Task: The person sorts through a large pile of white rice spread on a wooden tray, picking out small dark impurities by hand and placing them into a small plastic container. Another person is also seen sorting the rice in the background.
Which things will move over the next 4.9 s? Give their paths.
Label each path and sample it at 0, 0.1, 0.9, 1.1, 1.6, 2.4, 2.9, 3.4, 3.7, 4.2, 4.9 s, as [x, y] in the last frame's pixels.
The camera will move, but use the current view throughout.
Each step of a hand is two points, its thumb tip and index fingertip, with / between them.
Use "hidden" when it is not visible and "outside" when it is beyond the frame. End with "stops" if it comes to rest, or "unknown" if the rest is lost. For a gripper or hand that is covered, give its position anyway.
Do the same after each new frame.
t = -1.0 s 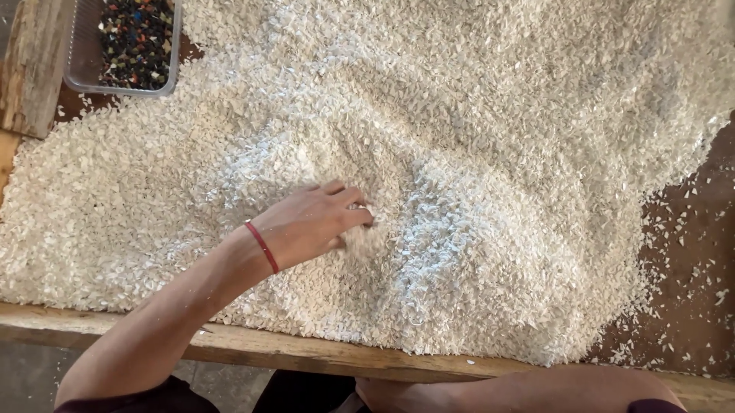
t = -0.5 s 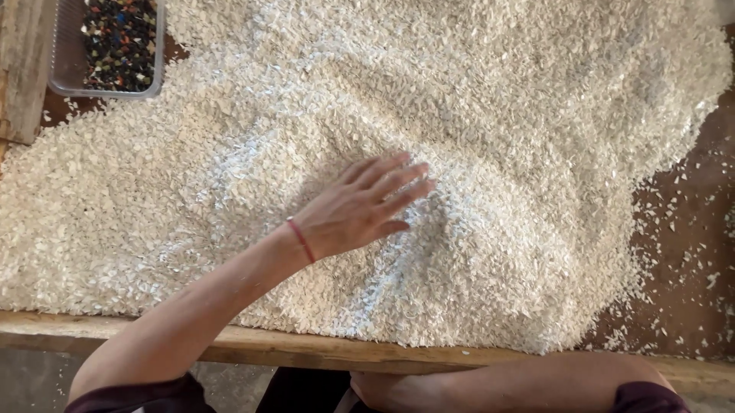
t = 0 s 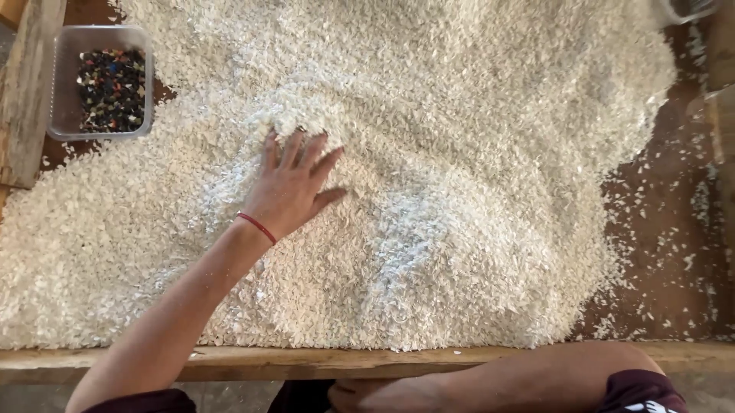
pile of white rice: [350, 189] [347, 189] [329, 180] [328, 180] [328, 189] [322, 195] [332, 187] [346, 186] [358, 192] [355, 185] [345, 195]
left hand: [346, 190]/[339, 146] [350, 200]/[347, 153] [328, 193]/[337, 173] [319, 187]/[334, 170] [286, 167]/[304, 148] [328, 204]/[333, 170] [351, 226]/[351, 190] [347, 251]/[369, 221] [345, 198]/[338, 161] [378, 273]/[386, 243] [372, 242]/[382, 217]

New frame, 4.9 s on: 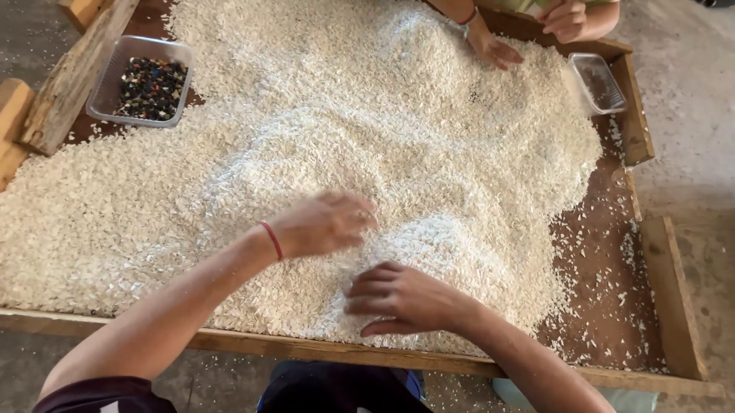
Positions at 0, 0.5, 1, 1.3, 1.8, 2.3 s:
pile of white rice: [342, 193] [339, 193] [337, 193] [334, 188] [334, 187] [323, 183]
left hand: [359, 236]/[369, 219] [342, 216]/[336, 192] [365, 278]/[376, 243] [329, 201]/[334, 181] [374, 273]/[387, 246] [357, 258]/[360, 199]
right hand: [357, 331]/[348, 307] [388, 265]/[388, 246] [404, 227]/[412, 212] [380, 341]/[371, 335] [404, 237]/[395, 233] [431, 247]/[429, 237]

